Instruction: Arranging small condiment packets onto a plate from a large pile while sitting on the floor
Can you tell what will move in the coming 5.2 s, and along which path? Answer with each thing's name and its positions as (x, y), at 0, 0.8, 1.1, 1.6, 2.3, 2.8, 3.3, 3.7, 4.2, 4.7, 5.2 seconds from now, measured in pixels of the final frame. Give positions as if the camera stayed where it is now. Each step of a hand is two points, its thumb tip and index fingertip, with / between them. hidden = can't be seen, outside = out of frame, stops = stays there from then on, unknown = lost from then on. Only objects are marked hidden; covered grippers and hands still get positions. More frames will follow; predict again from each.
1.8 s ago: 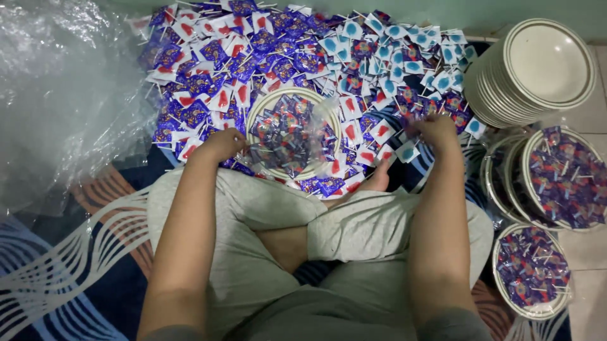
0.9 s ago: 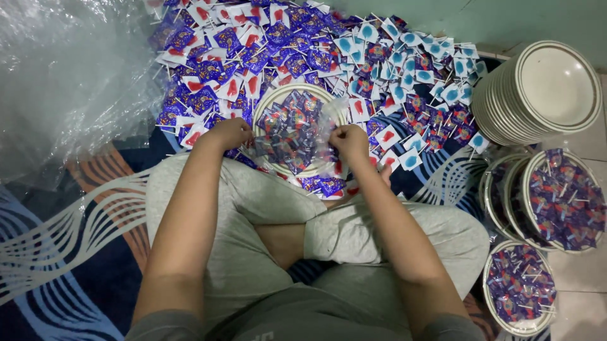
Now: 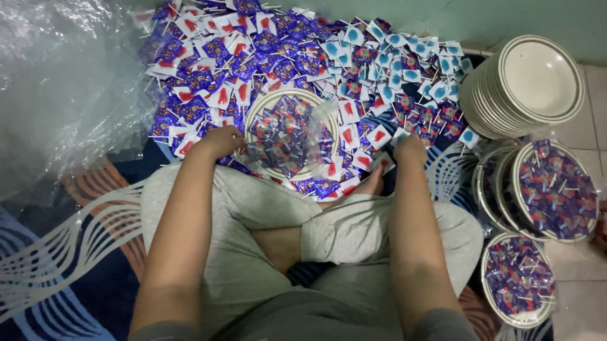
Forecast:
purple and blue wrapped lollipop: (400, 138) (354, 120) (368, 118) (356, 132) (337, 124) (327, 123) hidden hidden hidden hidden hidden
blue and white wrapped lollipop: hidden hidden hidden hidden hidden hidden hidden hidden hidden (378, 152) (346, 139)
right hand: (402, 147)/(413, 142) (369, 106)/(359, 111) (373, 116)/(383, 102) (355, 130)/(352, 124) (333, 131)/(334, 120) (333, 126)/(334, 114) (387, 132)/(388, 126) (380, 139)/(392, 139) (389, 136)/(387, 133) (369, 151)/(387, 150) (365, 132)/(360, 129)

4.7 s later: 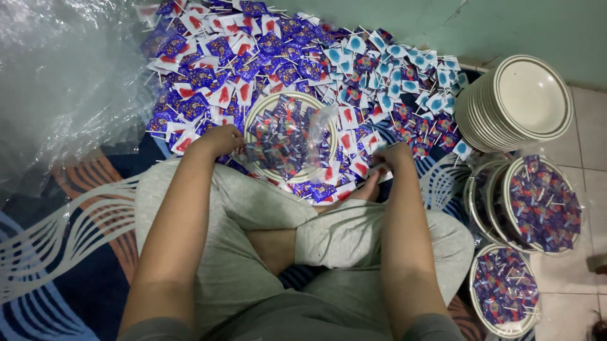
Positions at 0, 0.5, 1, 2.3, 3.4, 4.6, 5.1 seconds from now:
blue and white wrapped lollipop: (377, 159) (349, 145) (355, 142) (326, 144) hidden hidden hidden
purple wrapped lollipop: hidden hidden hidden hidden hidden (338, 136) (324, 135)
right hand: (370, 158)/(386, 158) (368, 139)/(363, 136) (352, 154)/(365, 140) (330, 146)/(332, 139) (394, 126)/(394, 127) (347, 134)/(347, 126) (328, 126)/(333, 123)

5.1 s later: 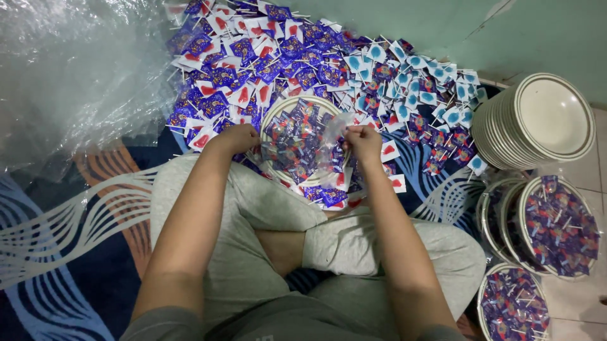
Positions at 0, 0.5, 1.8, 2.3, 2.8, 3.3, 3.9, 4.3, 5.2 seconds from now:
purple wrapped lollipop: hidden hidden (412, 144) (346, 141) (331, 147) hidden hidden hidden hidden
purple wrapped lollipop: hidden hidden hidden hidden hidden hidden (411, 125) (353, 149) (347, 145)
right hand: (344, 132)/(349, 129) (340, 134)/(337, 130) (414, 141)/(422, 140) (351, 142)/(354, 136) (333, 143)/(329, 139) (373, 130)/(368, 127) (408, 131)/(412, 130) (359, 145)/(356, 138) (353, 140)/(352, 134)

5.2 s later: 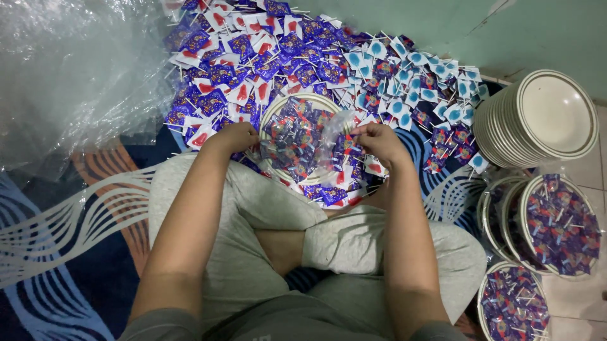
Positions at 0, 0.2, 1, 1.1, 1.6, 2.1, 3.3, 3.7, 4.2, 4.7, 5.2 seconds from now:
purple wrapped lollipop: (349, 144) (351, 144) (346, 146) (346, 146) (345, 145) (338, 159) (326, 155) (330, 156) (325, 156) hidden hidden
right hand: (354, 139)/(353, 133) (358, 138)/(357, 132) (352, 142)/(350, 136) (352, 142)/(351, 136) (349, 141)/(346, 134) (346, 161)/(333, 146) (329, 160)/(325, 157) (335, 157)/(334, 158) (327, 155)/(326, 158) (346, 143)/(339, 141) (429, 157)/(434, 159)

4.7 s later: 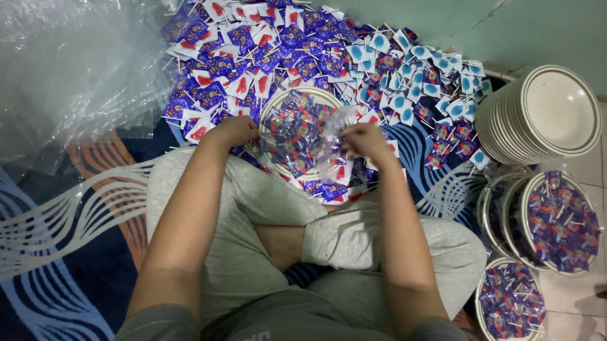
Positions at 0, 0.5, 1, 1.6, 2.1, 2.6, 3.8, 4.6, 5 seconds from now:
purple wrapped lollipop: hidden hidden (356, 146) (335, 138) hidden hidden hidden hidden hidden
purple wrapped lollipop: hidden hidden hidden hidden hidden (430, 123) (340, 127) hidden hidden
right hand: (347, 137)/(340, 135) (429, 152)/(435, 154) (361, 153)/(361, 142) (330, 138)/(332, 131) (441, 144)/(447, 146) (431, 128)/(437, 134) (346, 120)/(344, 117) (417, 118)/(411, 116) (427, 142)/(428, 140)

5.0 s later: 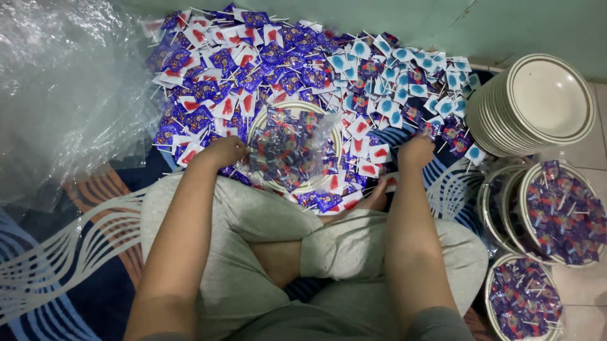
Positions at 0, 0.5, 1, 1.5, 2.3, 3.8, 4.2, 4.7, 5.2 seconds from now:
purple wrapped lollipop: (426, 131) (398, 136) (357, 137) (334, 136) hidden hidden hidden hidden hidden
purple wrapped lollipop: hidden (430, 129) (430, 129) (430, 129) (430, 129) (430, 129) (433, 123) (408, 141) (332, 166)
right hand: (417, 142)/(418, 139) (398, 131)/(406, 126) (361, 131)/(365, 124) (335, 137)/(334, 132) (393, 138)/(397, 131) (319, 164)/(320, 158) (420, 136)/(434, 121) (413, 136)/(412, 136) (338, 165)/(334, 158)

